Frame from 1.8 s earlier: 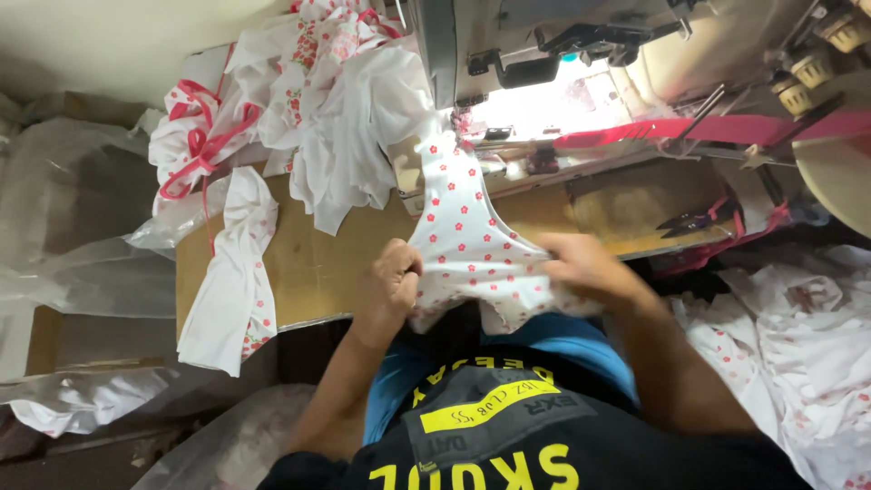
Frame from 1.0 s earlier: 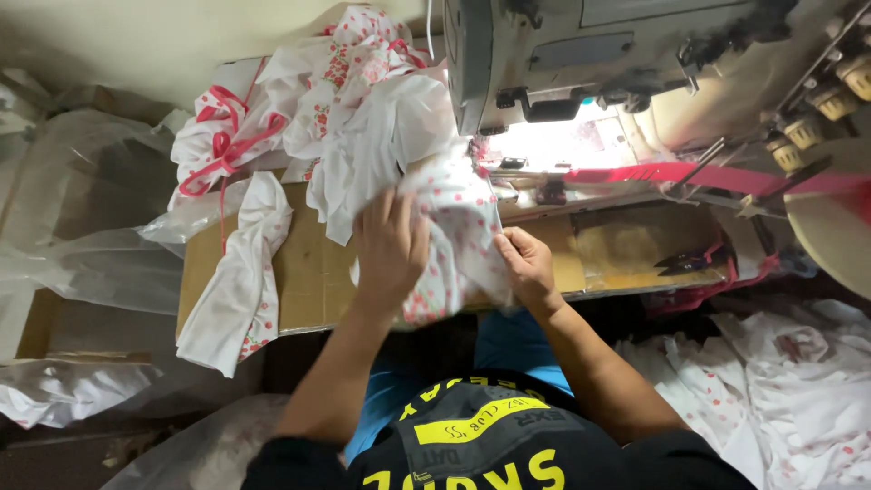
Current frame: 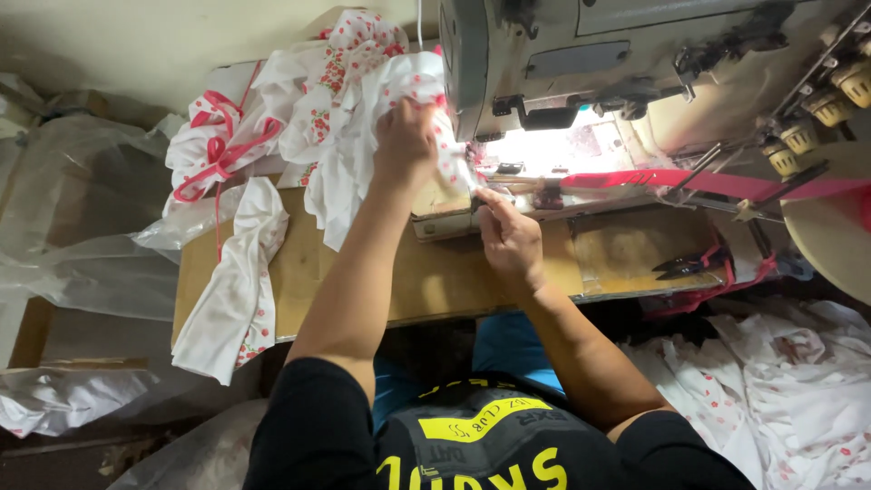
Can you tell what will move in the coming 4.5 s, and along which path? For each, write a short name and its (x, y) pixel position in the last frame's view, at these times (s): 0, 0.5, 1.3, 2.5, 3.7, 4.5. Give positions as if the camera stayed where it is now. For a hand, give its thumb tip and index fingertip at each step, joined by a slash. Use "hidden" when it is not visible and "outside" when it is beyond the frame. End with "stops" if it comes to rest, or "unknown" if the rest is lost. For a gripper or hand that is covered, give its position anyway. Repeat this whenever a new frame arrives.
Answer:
white floral garment with pink trim: (415, 122) (438, 267) (342, 270) (411, 247) (433, 246) (409, 224)
left hand: (429, 133)/(432, 115) (473, 303)/(467, 301) (402, 305)/(393, 289) (447, 219)/(463, 192) (439, 188)/(437, 158) (434, 308)/(442, 303)
right hand: (483, 211)/(473, 192) (466, 252)/(445, 244) (378, 259)/(377, 259) (461, 250)/(472, 175) (500, 283)/(495, 290) (486, 254)/(490, 237)

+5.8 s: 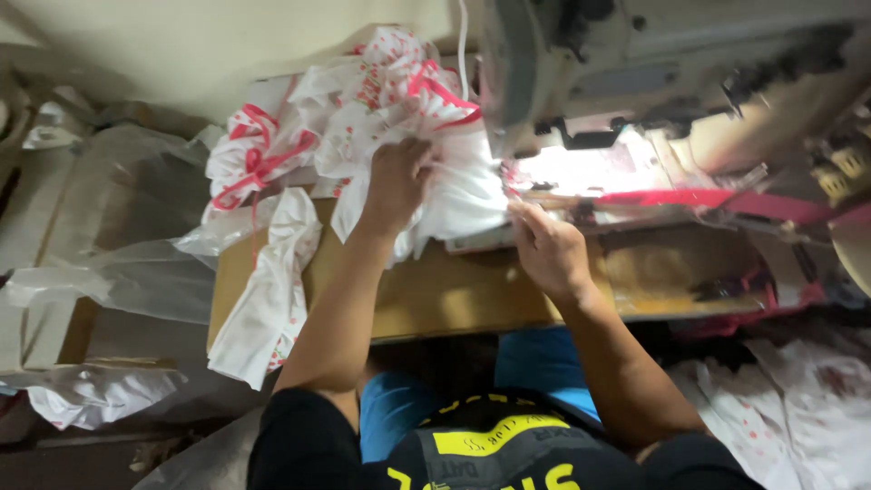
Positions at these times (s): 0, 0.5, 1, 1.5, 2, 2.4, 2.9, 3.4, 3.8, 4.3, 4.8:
white floral garment with pink trim: (435, 184) (420, 165) stops
white floral garment with pink trim: (268, 293) (268, 293) (268, 293) (268, 293) (268, 293) (268, 293) (268, 293) (268, 293) (268, 293) (268, 293) (326, 291)
bunch of white and pink floral garments: (367, 95) (360, 92) (343, 97) stops
small white basket holding a phone: hidden (506, 55) (514, 64) (495, 59) (474, 36) (467, 48) stops
left hand: (438, 165)/(437, 160) (367, 138)/(372, 107) (461, 84)/(486, 78) (465, 98)/(463, 102) (448, 57)/(447, 57) (438, 61)/(445, 43) (468, 77)/(494, 23) (474, 72)/(495, 24) (432, 75)/(444, 41) (287, 223)/(287, 223) (332, 264)/(335, 250)
right hand: (515, 221)/(504, 208) (529, 272)/(518, 265) (529, 275)/(525, 268) (525, 269)/(511, 264) (529, 283)/(526, 278) (534, 289)/(529, 279) (571, 323)/(559, 307) (559, 319)/(551, 300) (533, 275)/(532, 270) (528, 271)/(518, 267) (430, 311)/(423, 287)

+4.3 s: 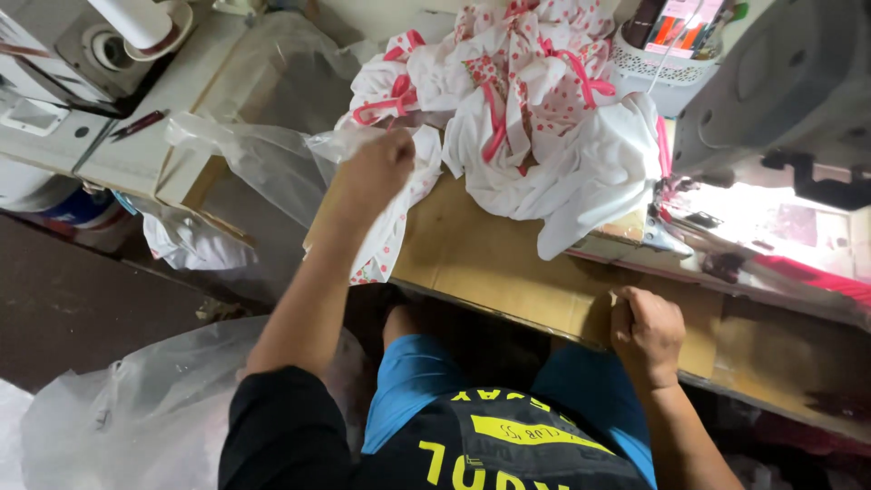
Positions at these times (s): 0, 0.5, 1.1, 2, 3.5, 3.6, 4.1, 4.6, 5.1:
white floral garment with pink trim: (392, 211) (423, 239) (403, 253) (444, 286) (534, 288) (540, 288) (569, 271) (620, 218) (604, 294)
left hand: (415, 161)/(414, 160) (437, 215)/(444, 203) (354, 200)/(371, 186) (423, 212)/(419, 210) (628, 255)/(648, 224) (640, 253)/(657, 223) (621, 267)/(626, 244) (587, 130)/(571, 124) (532, 305)/(543, 313)
right hand: (624, 300)/(616, 292) (519, 298)/(520, 273) (491, 273)/(500, 278) (533, 319)/(535, 320) (614, 335)/(605, 339) (624, 344)/(618, 363) (624, 306)/(614, 309) (622, 283)/(621, 293) (673, 361)/(673, 338)

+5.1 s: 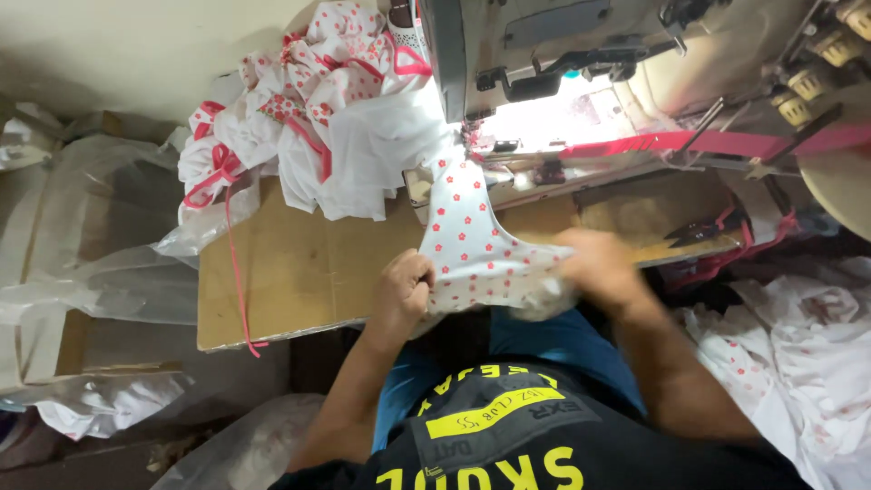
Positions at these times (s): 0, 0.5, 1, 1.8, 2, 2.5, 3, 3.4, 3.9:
white floral garment with pink trim: (470, 245) (463, 234) (419, 168) (419, 110) (448, 93) (508, 223) (441, 257) (376, 265) (420, 257)
left hand: (421, 287)/(430, 288) (434, 279)/(447, 258) (414, 141)/(418, 117) (413, 105)/(422, 84) (420, 125)/(428, 124) (495, 219)/(519, 201) (454, 285)/(450, 288) (371, 334)/(371, 296) (438, 221)/(444, 180)
right hand: (557, 268)/(550, 249) (493, 212)/(490, 226) (490, 213)/(487, 223) (488, 204)/(473, 178) (526, 216)/(525, 188) (460, 413)/(431, 334) (402, 298)/(378, 260) (405, 323)/(399, 292) (460, 263)/(465, 258)

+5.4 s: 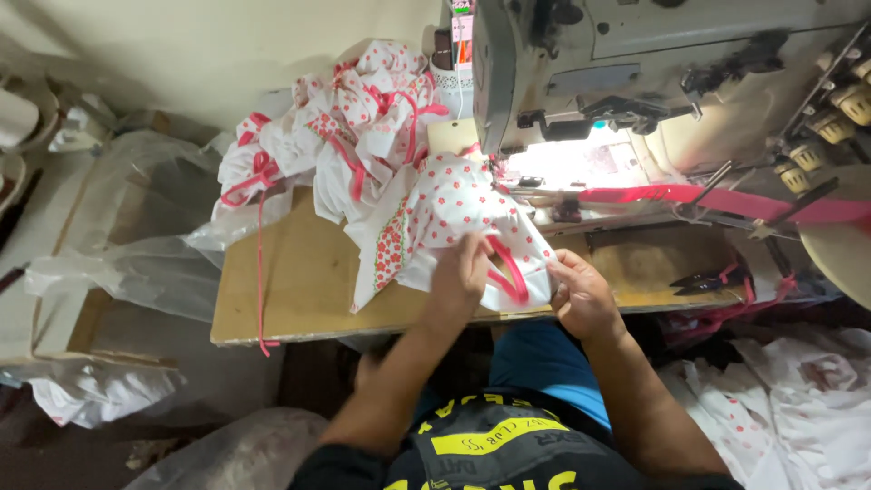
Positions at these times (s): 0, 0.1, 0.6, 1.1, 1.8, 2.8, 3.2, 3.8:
white floral garment with pink trim: (361, 157) (361, 157) (361, 157) (361, 157) (361, 157) (361, 157) (353, 95) (71, 122)
white floral garment with pink trim: (456, 231) (453, 235) (458, 241) (449, 232) (429, 173) (419, 178) stops
bunch of white and pink floral garments: (347, 98) (347, 98) (347, 98) (347, 98) (347, 98) (84, 113) (167, 109) (167, 109)
left hand: (486, 255)/(489, 243) (494, 266)/(497, 241) (461, 168)/(457, 149) (457, 295)/(459, 293) (413, 158)/(400, 119) (138, 143)/(67, 125) (363, 119)/(348, 78) (140, 148)/(120, 132)
right hand: (545, 260)/(545, 261) (544, 265)/(543, 267) (517, 286)/(514, 289) (523, 277)/(522, 248) (507, 258)/(495, 243) (499, 279)/(497, 276) (494, 275)/(491, 272) (496, 279)/(495, 278)

